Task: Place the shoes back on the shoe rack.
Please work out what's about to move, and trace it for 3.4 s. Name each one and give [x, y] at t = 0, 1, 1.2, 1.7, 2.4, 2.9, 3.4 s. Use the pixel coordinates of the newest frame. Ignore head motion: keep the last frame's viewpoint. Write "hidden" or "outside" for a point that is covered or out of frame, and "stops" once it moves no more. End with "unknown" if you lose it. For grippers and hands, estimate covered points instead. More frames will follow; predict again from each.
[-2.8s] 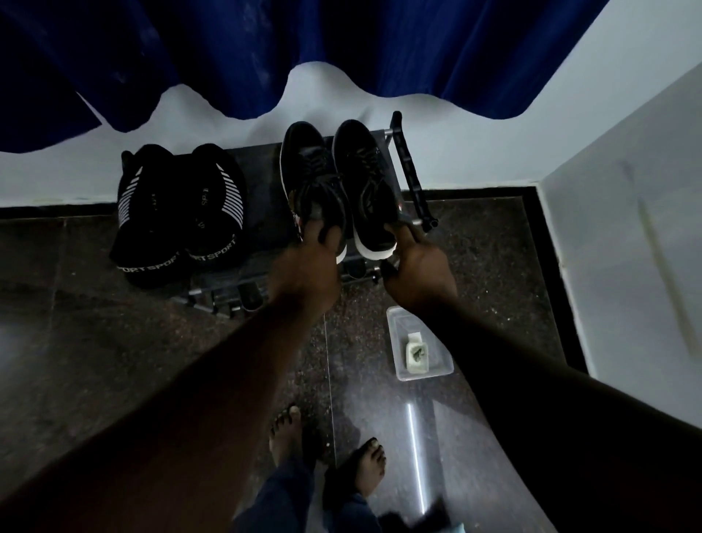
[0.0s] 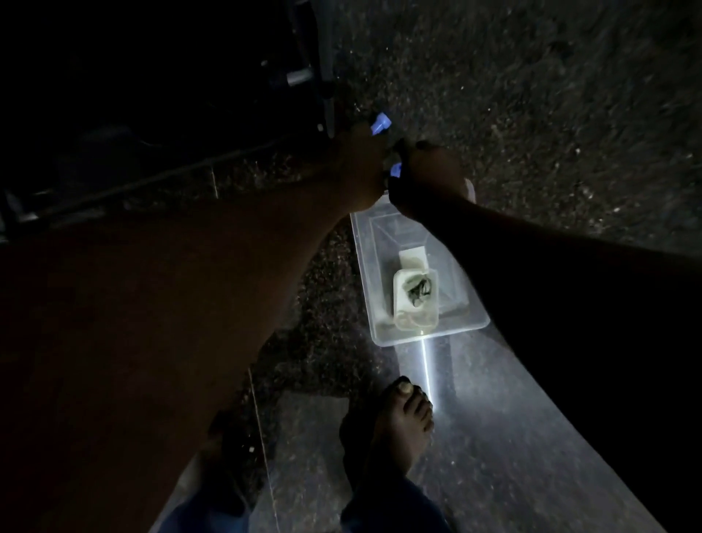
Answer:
clear plastic tub: [419, 264] [419, 264] [419, 264] [419, 264] [416, 259] [416, 226] [410, 153]
small blue bottle: hidden [378, 169] [371, 205] [369, 211] [367, 218] stops
small blue bottle: hidden [408, 196] [398, 218] [385, 214] stops

